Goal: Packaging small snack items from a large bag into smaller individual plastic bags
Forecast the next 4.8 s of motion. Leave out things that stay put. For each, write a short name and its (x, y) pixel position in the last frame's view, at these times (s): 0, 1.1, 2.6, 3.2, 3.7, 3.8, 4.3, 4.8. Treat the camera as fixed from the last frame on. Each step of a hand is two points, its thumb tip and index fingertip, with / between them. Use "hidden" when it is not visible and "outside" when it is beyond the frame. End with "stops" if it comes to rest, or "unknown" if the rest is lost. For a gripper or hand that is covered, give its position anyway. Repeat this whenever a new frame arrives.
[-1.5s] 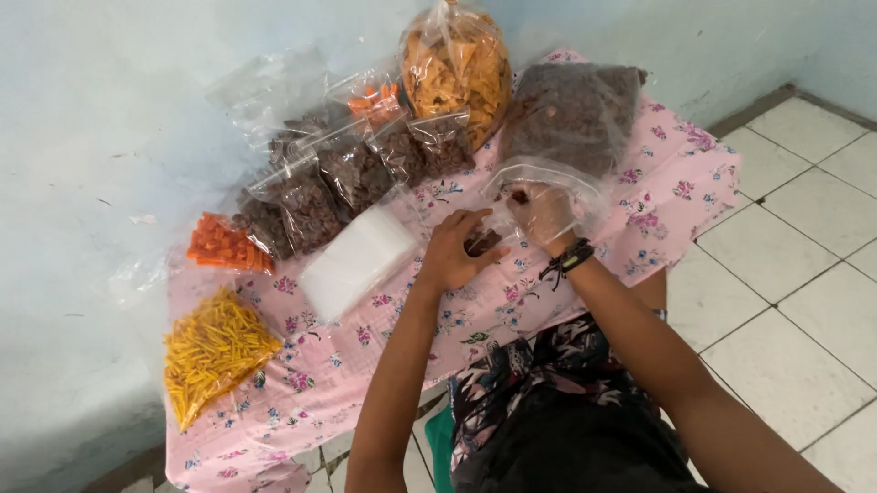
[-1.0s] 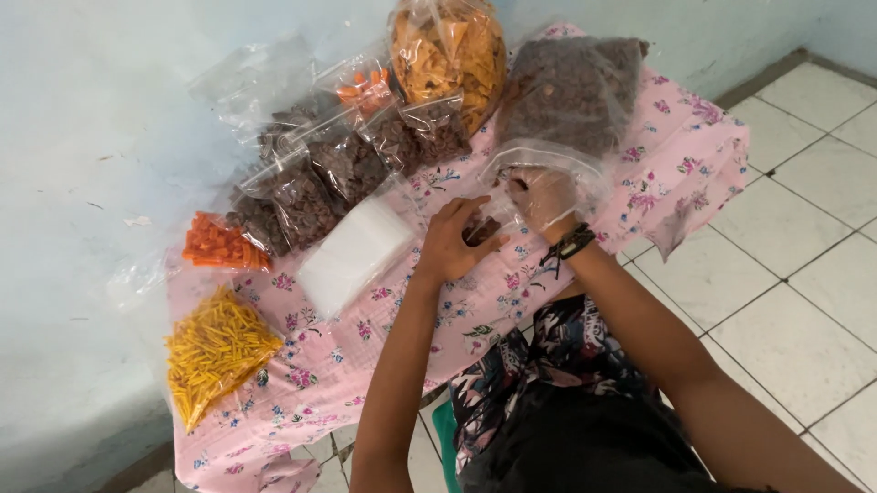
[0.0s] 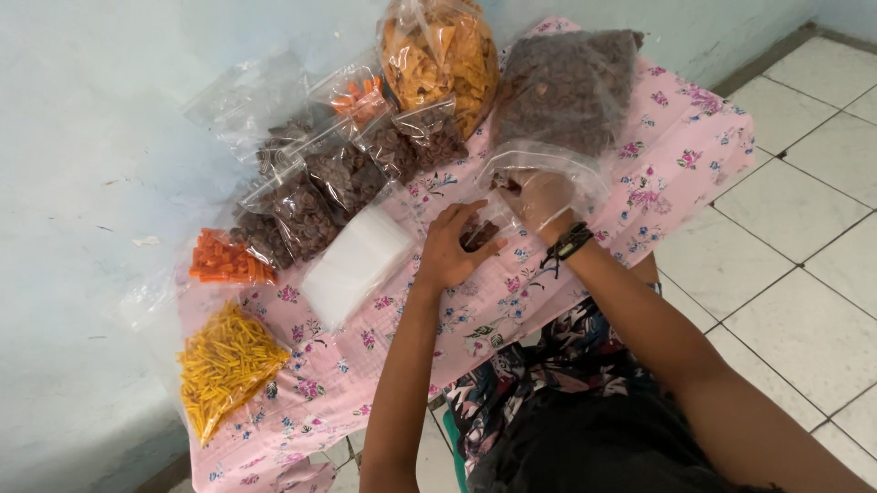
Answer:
right hand: (487, 192)/(498, 182) (496, 189)/(494, 175) (499, 199)/(498, 190) (499, 207)/(494, 200) (496, 214)/(494, 196) (495, 216)/(495, 198) (495, 217)/(494, 202) (500, 198)/(503, 179)

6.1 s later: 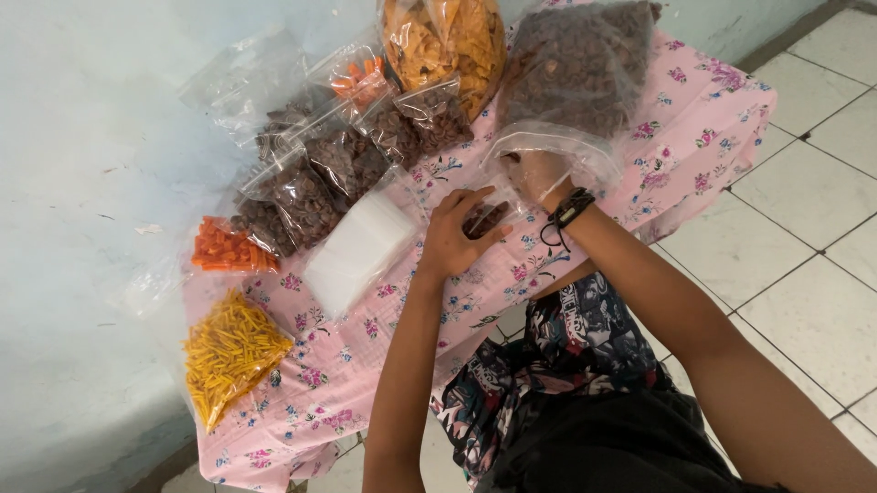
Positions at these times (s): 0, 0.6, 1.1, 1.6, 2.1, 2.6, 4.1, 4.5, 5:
right hand: (500, 162)/(514, 172) (502, 166)/(517, 173) (517, 181)/(532, 183) (510, 173)/(524, 180) (514, 173)/(528, 183) (507, 166)/(510, 178) (497, 191)/(497, 184) (509, 181)/(496, 181) (496, 204)/(489, 193)

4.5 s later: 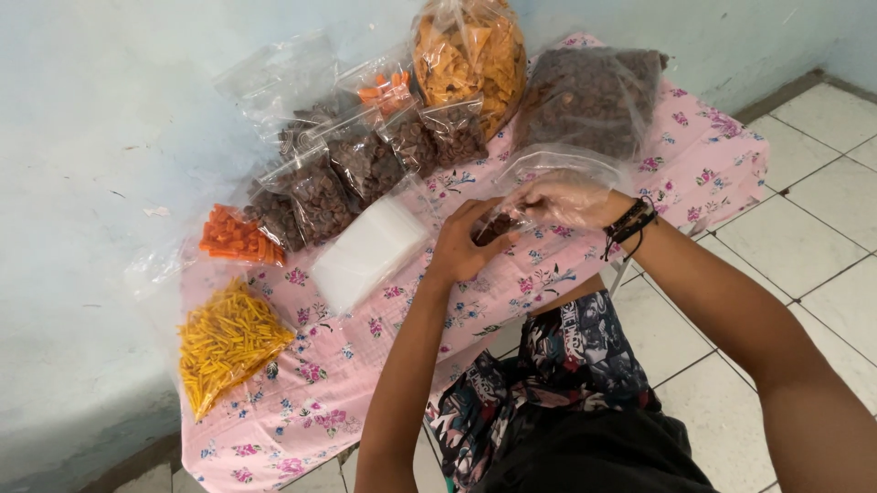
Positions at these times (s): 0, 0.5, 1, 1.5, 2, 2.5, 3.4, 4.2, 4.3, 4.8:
right hand: (520, 200)/(508, 199) (508, 218)/(502, 208) (525, 205)/(510, 199) (516, 204)/(514, 190) (532, 209)/(543, 209) (511, 182)/(526, 200) (515, 187)/(521, 183) (519, 213)/(513, 186) (518, 215)/(514, 187) (528, 212)/(515, 174)

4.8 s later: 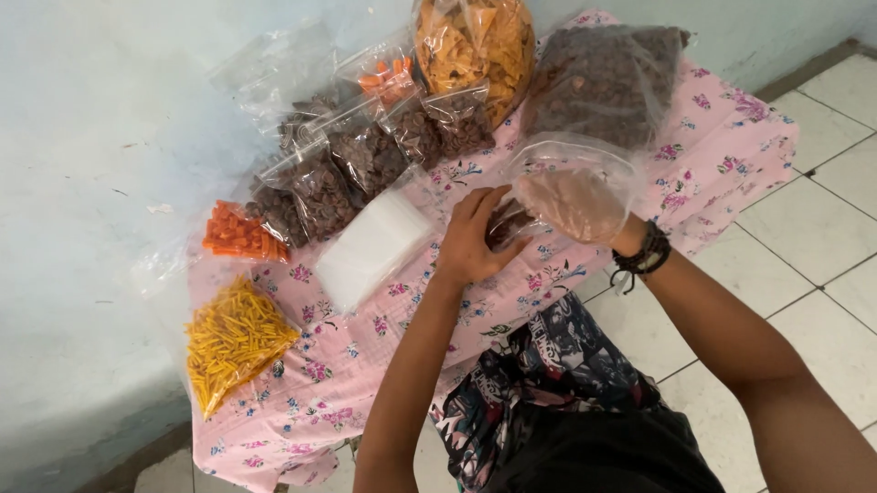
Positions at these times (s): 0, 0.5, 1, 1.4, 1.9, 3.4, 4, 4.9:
small clear zip bag of brown snacks: (508, 219) (502, 215) (490, 204) (493, 207) (498, 209) (507, 219) stops
left hand: (530, 240)/(509, 186) (525, 232)/(495, 174) (512, 217)/(483, 169) (517, 218)/(490, 172) (516, 221)/(498, 176) (520, 231)/(513, 189) stops
right hand: (539, 202)/(525, 163) (560, 143)/(541, 163) (536, 192)/(548, 187) (520, 179)/(539, 175) (535, 177)/(556, 190) (532, 178)/(544, 187) (554, 165)/(556, 172) (550, 162)/(544, 160)

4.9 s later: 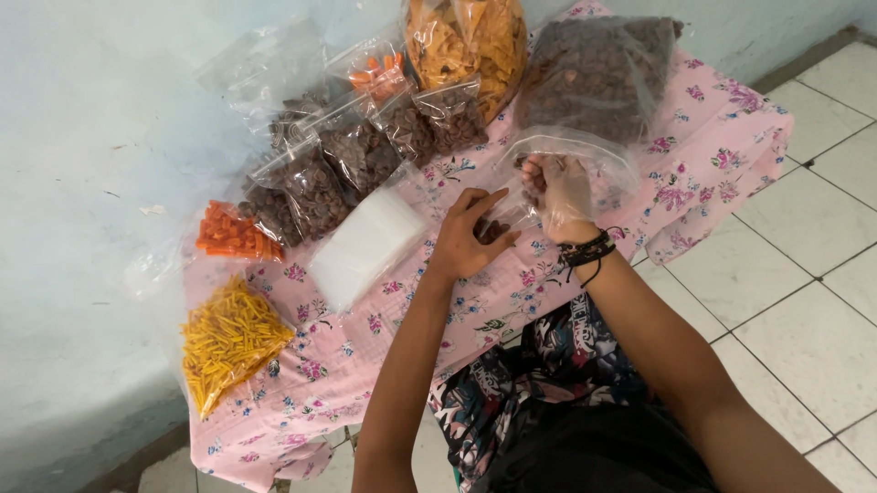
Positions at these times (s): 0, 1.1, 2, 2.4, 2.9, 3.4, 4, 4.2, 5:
left hand: (513, 234)/(506, 191) (511, 230)/(485, 172) (520, 241)/(513, 188) stops
right hand: (542, 158)/(536, 157) (534, 180)/(534, 186) (527, 164)/(538, 181) (529, 168)/(521, 180) (529, 166)/(518, 164) (542, 194)/(526, 166) (537, 201)/(526, 165) (538, 195)/(528, 160) (525, 192)/(529, 164)

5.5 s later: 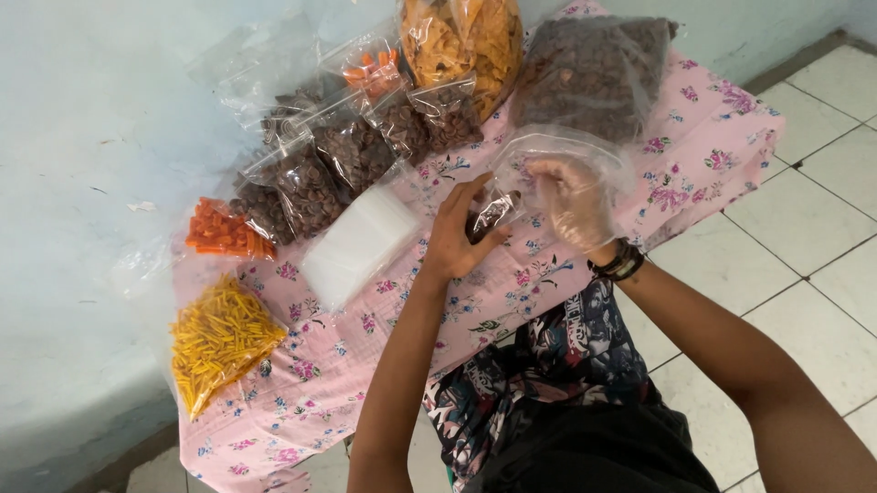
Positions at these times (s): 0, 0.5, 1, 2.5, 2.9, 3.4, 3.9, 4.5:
small clear zip bag of brown snacks: (493, 210) (443, 192) (460, 204) (496, 214) stops
left hand: (509, 231)/(490, 175) (465, 219)/(431, 160) (486, 217)/(452, 164) (511, 231)/(495, 187) stops
right hand: (531, 178)/(529, 165) (508, 179)/(526, 181) (509, 184)/(518, 180) (513, 194)/(513, 177) (518, 196)/(512, 181) (524, 168)/(521, 165) (543, 172)/(522, 161) (520, 193)/(520, 170)

